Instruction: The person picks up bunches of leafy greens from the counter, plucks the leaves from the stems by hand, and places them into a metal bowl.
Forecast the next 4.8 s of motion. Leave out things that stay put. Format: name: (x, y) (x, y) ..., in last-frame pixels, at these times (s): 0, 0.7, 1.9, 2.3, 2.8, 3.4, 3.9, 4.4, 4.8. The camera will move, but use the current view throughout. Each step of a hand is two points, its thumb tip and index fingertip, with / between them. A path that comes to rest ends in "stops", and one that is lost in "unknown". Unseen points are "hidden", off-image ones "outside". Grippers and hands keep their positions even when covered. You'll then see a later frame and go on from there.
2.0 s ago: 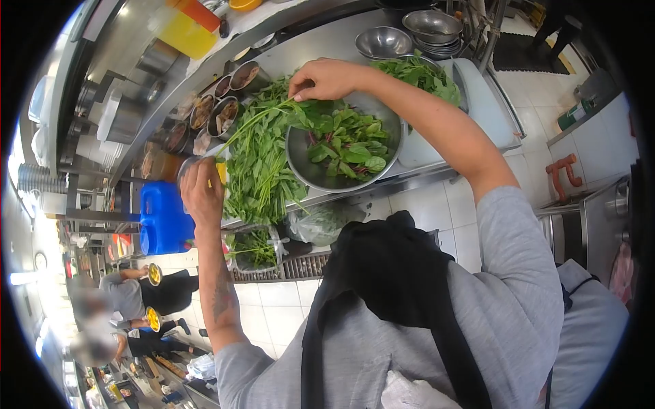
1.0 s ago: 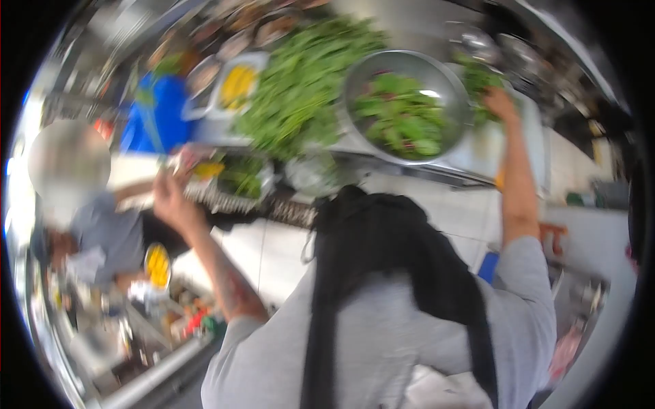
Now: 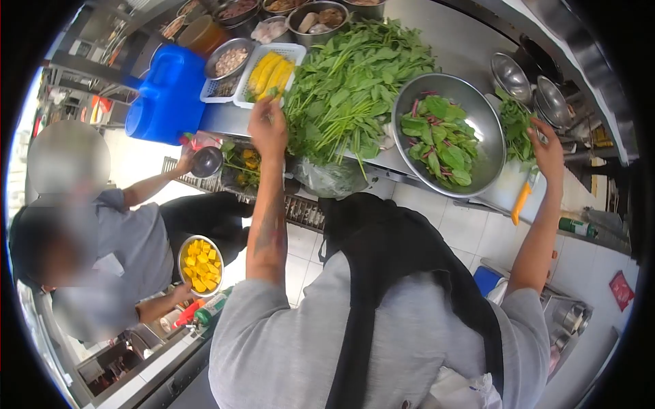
leafy green stem: (274, 97) (342, 34) (418, 46) (483, 57) (485, 87) (481, 114) (483, 111) (413, 111) (169, 164)
left hand: (278, 105)/(271, 100) (331, 37)/(333, 24) (392, 63)/(381, 50) (405, 74)/(399, 65) (430, 97)/(427, 85) (471, 136)/(470, 124) (471, 125)/(468, 116) (403, 134)/(397, 124) (188, 185)/(183, 174)
right hand: (532, 128)/(532, 118) (527, 163)/(527, 151) (500, 153)/(497, 138) (532, 100)/(527, 88) (516, 98)/(507, 86) (504, 88)/(506, 88) (500, 119)/(498, 115) (541, 106)/(540, 107) (511, 132)/(514, 118)

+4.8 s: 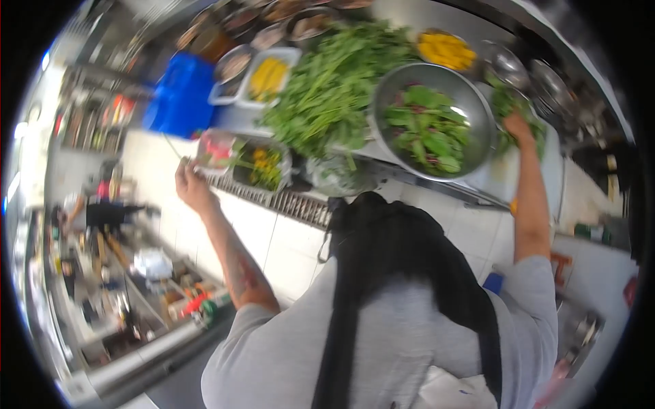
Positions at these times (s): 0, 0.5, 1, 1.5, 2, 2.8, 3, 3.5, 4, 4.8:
leafy green stem: hidden hidden (325, 54) outside (424, 49) (430, 88) (447, 100) (432, 80) (341, 84) (223, 146)
left hand: (188, 166)/(185, 157) (240, 126)/(239, 124) (319, 61)/(315, 59) (314, 15)/(309, 15) (359, 59)/(352, 60) (431, 103)/(421, 100) (421, 110)/(414, 106) (408, 90)/(404, 85) (311, 104)/(312, 98) (217, 142)/(214, 143)
right hand: (506, 120)/(508, 106) (501, 75)/(509, 67) (465, 115)/(469, 100) (449, 126)/(449, 111) (506, 106)/(500, 96) (456, 80)/(457, 77) (488, 74)/(491, 76) (458, 100)/(460, 103) (523, 96)/(527, 97) (488, 94)/(499, 84)

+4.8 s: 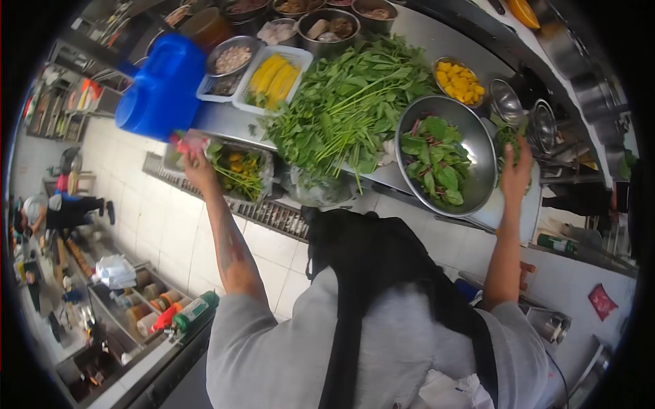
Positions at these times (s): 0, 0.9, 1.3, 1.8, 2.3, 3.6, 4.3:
leafy green stem: hidden (456, 43) (510, 121) (490, 138) (388, 107) hidden hidden
leafy green stem: hidden hidden hidden hidden hidden (413, 36) (492, 103)
left hand: (203, 149)/(198, 149) (413, 50)/(403, 41) (466, 118)/(454, 106) (469, 136)/(465, 125) (340, 148)/(340, 133) (383, 47)/(375, 44) (447, 97)/(439, 87)
right hand: (509, 147)/(518, 138) (503, 197)/(505, 182) (528, 143)/(524, 128) (512, 152)/(502, 147) (525, 139)/(527, 137) (473, 189)/(480, 166) (513, 124)/(505, 117)

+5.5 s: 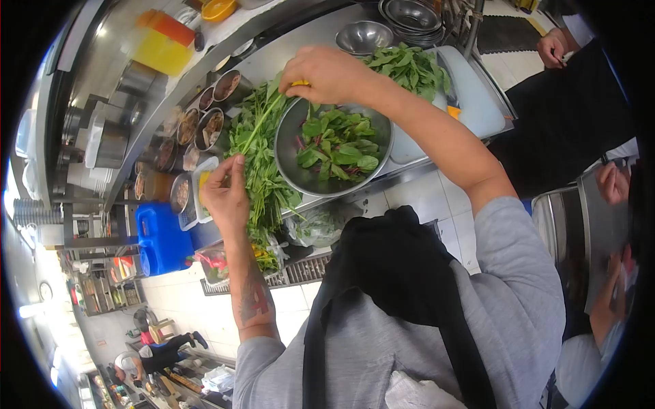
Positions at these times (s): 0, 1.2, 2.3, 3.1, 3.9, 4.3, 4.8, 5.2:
leafy green stem: (261, 121) (226, 260) hidden hidden hidden hidden hidden hidden
leafy green stem: hidden hidden (214, 136) (211, 159) hidden hidden hidden hidden
leafy green stem: hidden hidden hidden hidden hidden (247, 178) (212, 156) (221, 155)
left hand: (239, 159)/(238, 156) (221, 263)/(223, 264) (199, 159)/(202, 162) (192, 178)/(207, 181) (215, 233)/(211, 236) (254, 182)/(252, 184) (199, 168)/(200, 168) (209, 169)/(211, 169)
right hand: (292, 91)/(286, 89) (412, 55)/(418, 52) (328, 123)/(325, 116) (228, 150)/(222, 142) (333, 112)/(329, 104) (331, 146)/(326, 139) (285, 138)/(282, 133) (233, 147)/(228, 143)

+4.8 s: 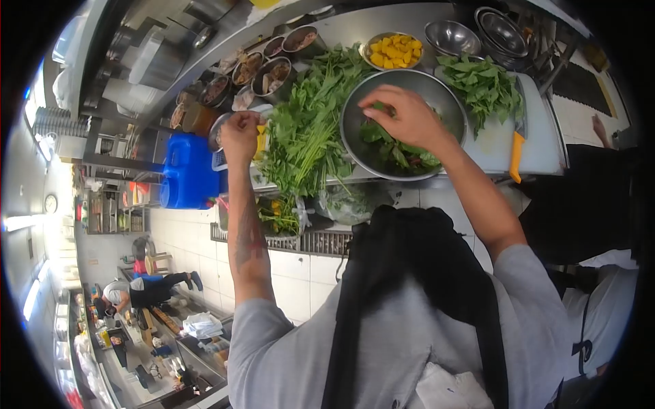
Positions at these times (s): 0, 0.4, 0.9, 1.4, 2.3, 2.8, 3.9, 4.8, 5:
leafy green stem: (274, 104) (293, 104) (363, 119) (395, 52) hidden hidden hidden hidden hidden
bunch of leafy greens: hidden hidden hidden hidden hidden hidden hidden (268, 143) (292, 117)
sprig of green leaves: hidden hidden (406, 100) (473, 71) (476, 78) (482, 56) (474, 70) hidden hidden
left hand: (257, 112)/(257, 112) (275, 115)/(276, 115) (343, 116)/(340, 117) (394, 66)/(393, 65) (413, 87)/(403, 73) (316, 128)/(316, 122) (255, 180)/(260, 173) (261, 170)/(266, 165) (295, 131)/(292, 124)
right hand: (370, 109)/(367, 102) (312, 99)/(306, 94) (391, 68)/(392, 69) (486, 37)/(480, 36) (474, 81)/(477, 72) (480, 58)/(481, 52) (476, 78)/(479, 71) (417, 103)/(420, 94) (425, 130)/(427, 122)

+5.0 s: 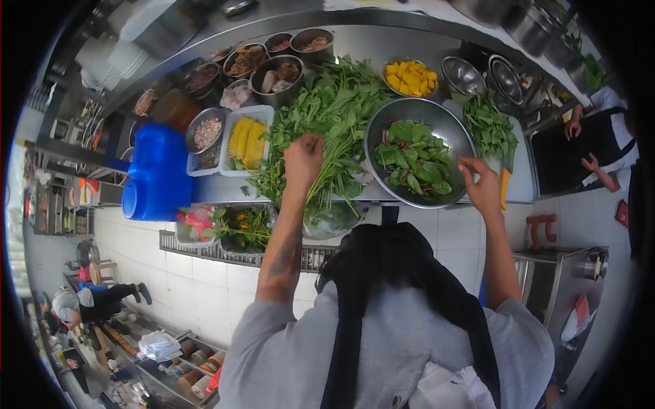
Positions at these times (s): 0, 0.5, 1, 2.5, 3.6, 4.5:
bunch of leafy greens: (322, 128) (339, 107) (331, 88) (318, 104) hidden hidden
leafy green stem: hidden hidden hidden hidden (331, 96) (398, 130)
left hand: (323, 144)/(318, 135) (324, 145)/(316, 130) (301, 117)/(301, 104) (290, 147)/(276, 141) (315, 172)/(314, 162) (351, 199)/(348, 188)
right hand: (462, 167)/(462, 160) (470, 165)/(468, 158) (448, 164)/(446, 156) (342, 152)/(343, 139) (318, 141)/(310, 138) (443, 129)/(435, 127)

